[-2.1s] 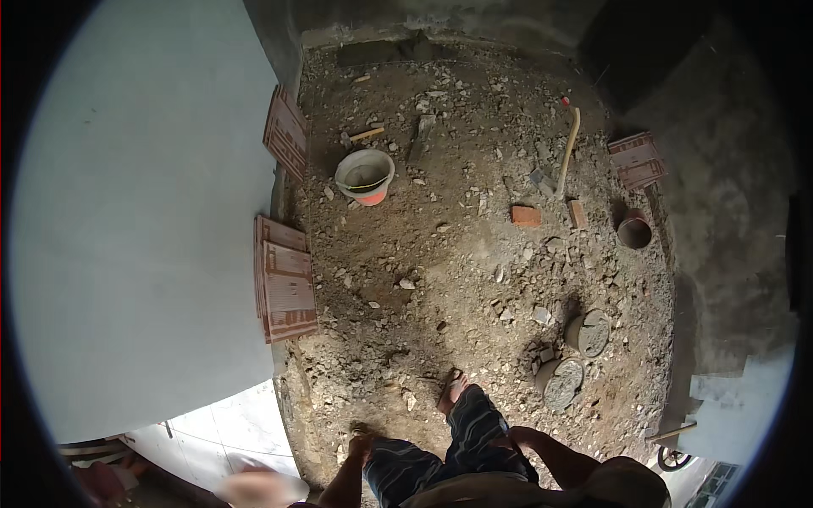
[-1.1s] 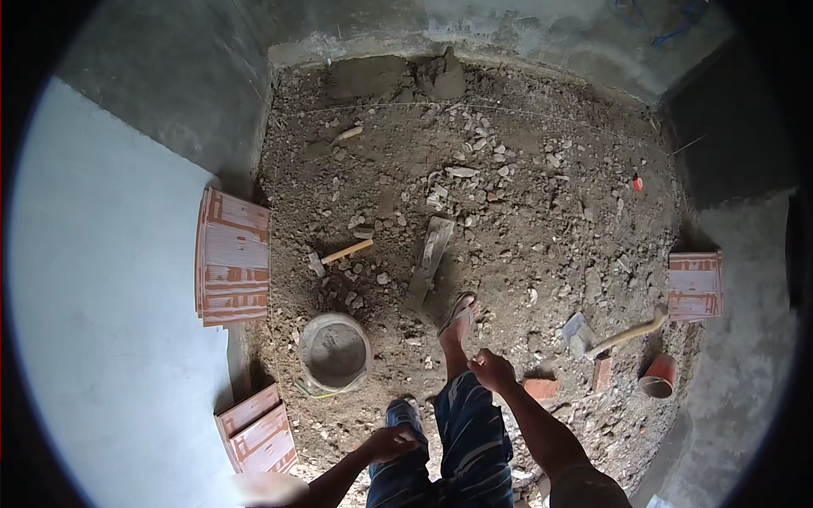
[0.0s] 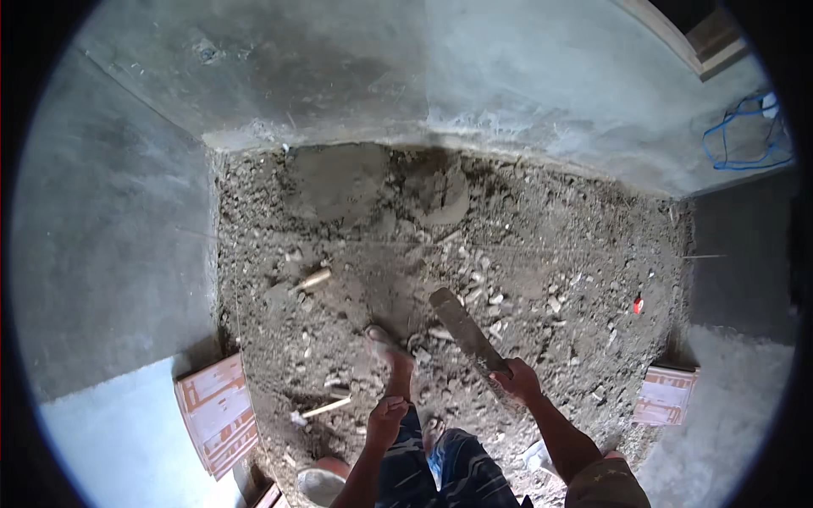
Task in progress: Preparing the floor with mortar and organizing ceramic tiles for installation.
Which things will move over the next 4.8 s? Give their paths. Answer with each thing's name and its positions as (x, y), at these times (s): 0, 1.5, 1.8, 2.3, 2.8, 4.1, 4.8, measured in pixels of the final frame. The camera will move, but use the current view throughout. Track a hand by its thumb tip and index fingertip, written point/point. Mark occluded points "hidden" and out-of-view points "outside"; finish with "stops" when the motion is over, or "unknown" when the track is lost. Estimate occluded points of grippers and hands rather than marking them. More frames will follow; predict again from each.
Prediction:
long rectangular mortar float: (474, 347) (464, 184) (448, 177) (441, 186) (385, 204) (444, 174) (374, 212)
left hand: (404, 405)/(402, 398) (361, 295)/(350, 283) (368, 299)/(358, 284) (349, 310)/(333, 298) (346, 290)/(332, 276) (343, 309)/(332, 298) (352, 298)/(340, 283)
right hand: (493, 376)/(502, 364) (472, 194)/(475, 207) (453, 187)/(454, 186) (445, 192)/(446, 183) (399, 211)/(405, 195) (451, 179)/(451, 171) (384, 219)/(385, 205)

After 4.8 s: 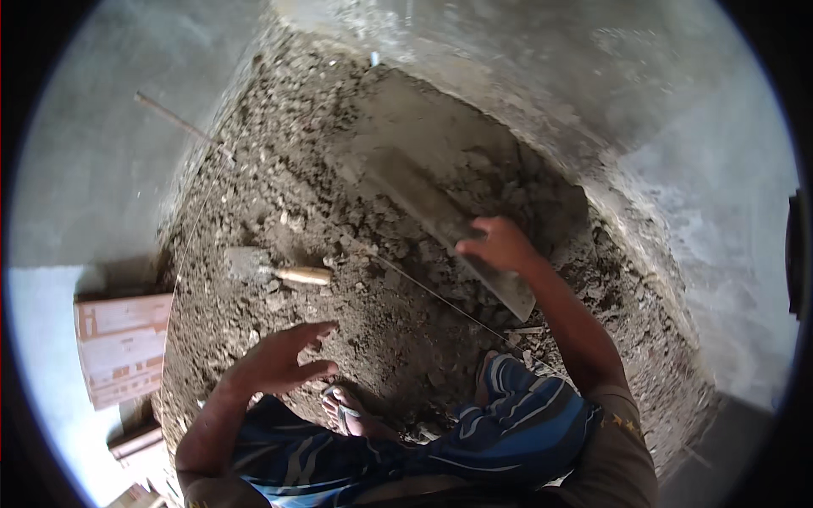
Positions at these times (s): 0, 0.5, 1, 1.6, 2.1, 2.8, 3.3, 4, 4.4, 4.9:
long rectangular mortar float: (451, 232) (440, 275) (598, 276) (537, 245) (555, 220) (520, 227) (498, 276) (554, 275) (582, 275) (459, 219)
left hand: (335, 372)/(331, 326) (325, 386)/(322, 345) (334, 391)/(331, 356) (335, 372)/(338, 328) (346, 356)/(347, 316) (360, 340)/(349, 300) (350, 367)/(342, 318) (348, 367)/(344, 318) (328, 385)/(320, 335) (323, 385)/(318, 344)
right hand: (460, 255)/(471, 231) (458, 294)/(468, 268) (598, 290)/(599, 284) (556, 273)/(569, 250) (564, 230)/(569, 214) (531, 238)/(536, 226) (517, 293)/(520, 268) (561, 283)/(558, 286) (590, 314)/(586, 315) (468, 212)/(470, 222)

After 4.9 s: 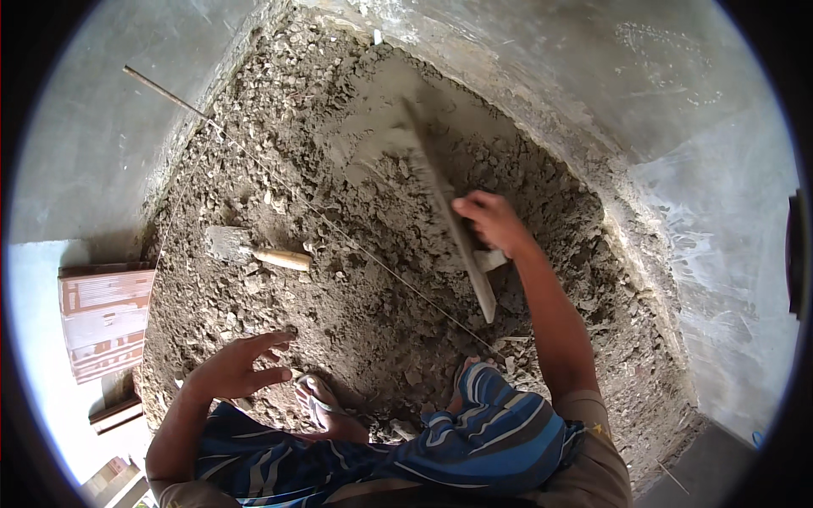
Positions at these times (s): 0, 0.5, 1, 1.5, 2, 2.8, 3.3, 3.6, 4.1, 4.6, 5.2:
long rectangular mortar float: (451, 213) (409, 211) (405, 211) (348, 194) (379, 211) (511, 244) (559, 211) (510, 206) (490, 252) (510, 256) (400, 200)
wooden-handled trowel: (255, 251) (255, 251) (255, 251) (255, 251) (255, 251) (238, 289) (240, 376) stops
left hand: (291, 379)/(289, 335) (308, 373)/(305, 333) (276, 395)/(271, 356) (269, 420)/(258, 383) (285, 346)/(277, 323) (242, 288)/(250, 294) (251, 378)/(255, 387) (266, 379)/(260, 392) (270, 312)/(258, 300) (283, 374)/(275, 361) (285, 370)/(275, 356)
right hand: (460, 207)/(462, 217) (412, 206)/(428, 204) (415, 219)/(424, 223) (344, 193)/(363, 181) (394, 231)/(404, 206) (527, 265)/(544, 251) (570, 219)/(575, 213) (515, 219)/(523, 211) (511, 266)/(519, 256) (527, 292)/(526, 309) (392, 198)/(418, 190)

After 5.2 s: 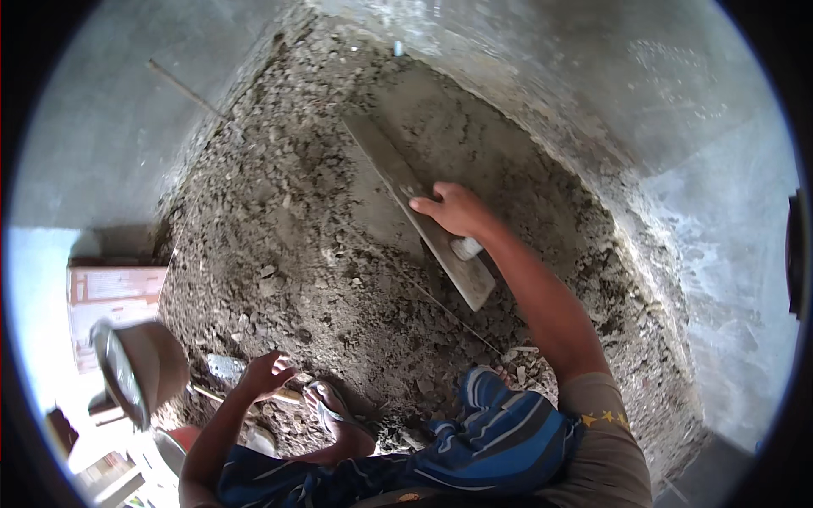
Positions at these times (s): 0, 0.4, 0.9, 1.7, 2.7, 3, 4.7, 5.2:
long rectangular mortar float: (419, 210) (435, 244) (412, 150) (479, 341) hidden hidden (349, 345) (349, 345)
cement-stained orange bucket with wire handle: (140, 368) (140, 368) (140, 368) (140, 368) (371, 351) (550, 423) (636, 461) (612, 467)
left hand: (296, 374)/(286, 360) (315, 386)/(307, 369) (319, 388)/(310, 369) (92, 293)/(101, 276) unknown
right hand: (412, 207)/(436, 200) (448, 267)/(470, 242) (410, 150)/(429, 139) (517, 385)/(534, 362) (477, 424)/(453, 391) (540, 453)/(526, 447) (632, 492)/(609, 492) (592, 488)/(582, 494)

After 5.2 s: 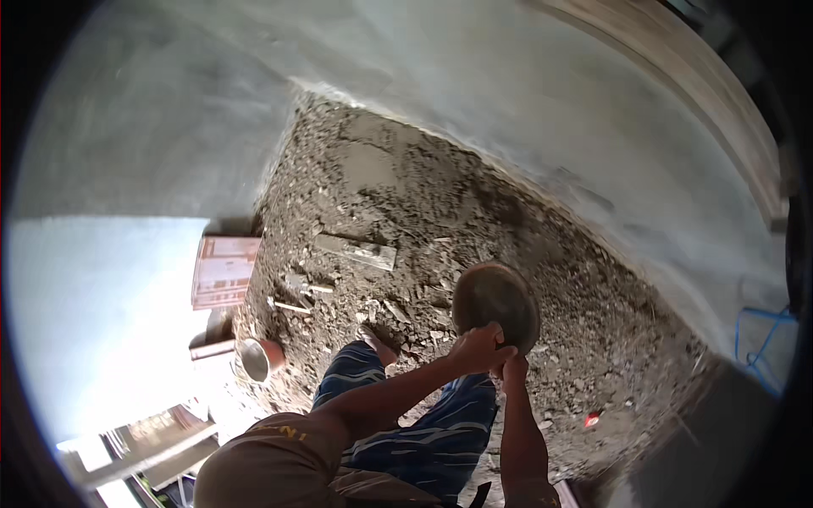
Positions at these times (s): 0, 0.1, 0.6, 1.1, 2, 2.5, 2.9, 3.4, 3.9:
cement-stained orange bucket with wire handle: (495, 309) (477, 307) (319, 256) (307, 222) (269, 244) (241, 336) (230, 349) (254, 350) (245, 391)
orange bucket with pale rim and yellow handle: (260, 359) (260, 359) (260, 359) (260, 359) (260, 359) (261, 382) (299, 430) (339, 449) (333, 450)
left hand: (510, 351)/(493, 340) (487, 351)/(470, 341) (309, 264)/(311, 258) (258, 273)/(266, 274) (243, 361)/(233, 368) (252, 388)/(262, 392) (288, 433)/(299, 439) (325, 448)/(337, 452) (285, 441)/(296, 449)
right hand: (508, 346)/(504, 353) (502, 346)/(499, 352) (351, 275)/(354, 279) (318, 228)/(320, 231) (275, 241)/(282, 246) (234, 334)/(241, 332) (225, 347)/(234, 348) (243, 351)/(250, 349) (238, 389)/(244, 388)

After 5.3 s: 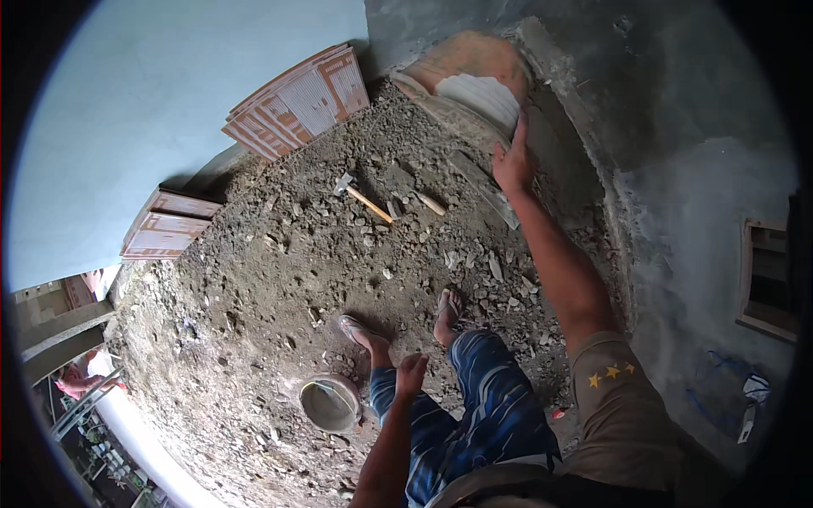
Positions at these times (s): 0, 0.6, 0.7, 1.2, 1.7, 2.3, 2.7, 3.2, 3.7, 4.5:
cement-stained orange bucket with wire handle: (465, 89) (357, 144) (391, 188) (488, 374) (487, 364) (453, 420) (453, 420) (453, 420) hidden hidden
gray bucket full of mortar: (517, 425) (517, 425) (517, 425) (517, 425) (517, 425) (517, 425) (517, 426) (499, 389) (461, 250) (469, 242)
left hand: (419, 356)/(418, 354) (335, 382)/(338, 383) (325, 388)/(327, 389) (330, 371)/(328, 371) (344, 396)/(332, 368) (372, 367)/(357, 351) (409, 395)/(401, 391) (391, 369)/(389, 361) (293, 209)/(280, 207) (283, 256)/(270, 256)
right hand: (499, 146)/(526, 112) (417, 198)/(429, 154) (433, 231)/(450, 205) (471, 393)/(462, 393) (468, 384)/(461, 381) (497, 448)/(485, 441) (521, 453)/(513, 444) (533, 405)/(514, 403) (483, 268)/(475, 286) (506, 241)/(498, 261)

